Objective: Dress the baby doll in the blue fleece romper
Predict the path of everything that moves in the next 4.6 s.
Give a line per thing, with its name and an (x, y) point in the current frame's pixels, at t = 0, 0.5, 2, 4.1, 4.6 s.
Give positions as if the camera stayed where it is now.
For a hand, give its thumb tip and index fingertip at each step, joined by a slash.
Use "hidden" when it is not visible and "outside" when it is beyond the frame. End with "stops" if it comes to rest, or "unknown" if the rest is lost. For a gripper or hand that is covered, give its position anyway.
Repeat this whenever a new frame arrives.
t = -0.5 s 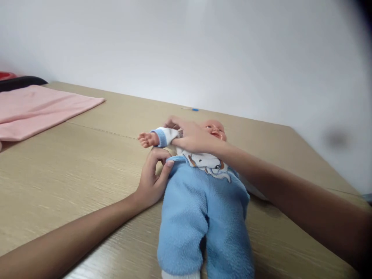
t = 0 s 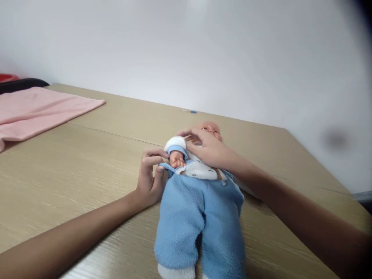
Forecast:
left hand: (161, 167)/(165, 162) (159, 160)/(162, 159) (170, 148)/(168, 150) (188, 143)/(189, 147) (186, 137)/(183, 138)
right hand: (184, 145)/(177, 140) (180, 172)/(186, 168) (187, 147)/(186, 152) (208, 147)/(209, 153) (209, 150)/(208, 155)

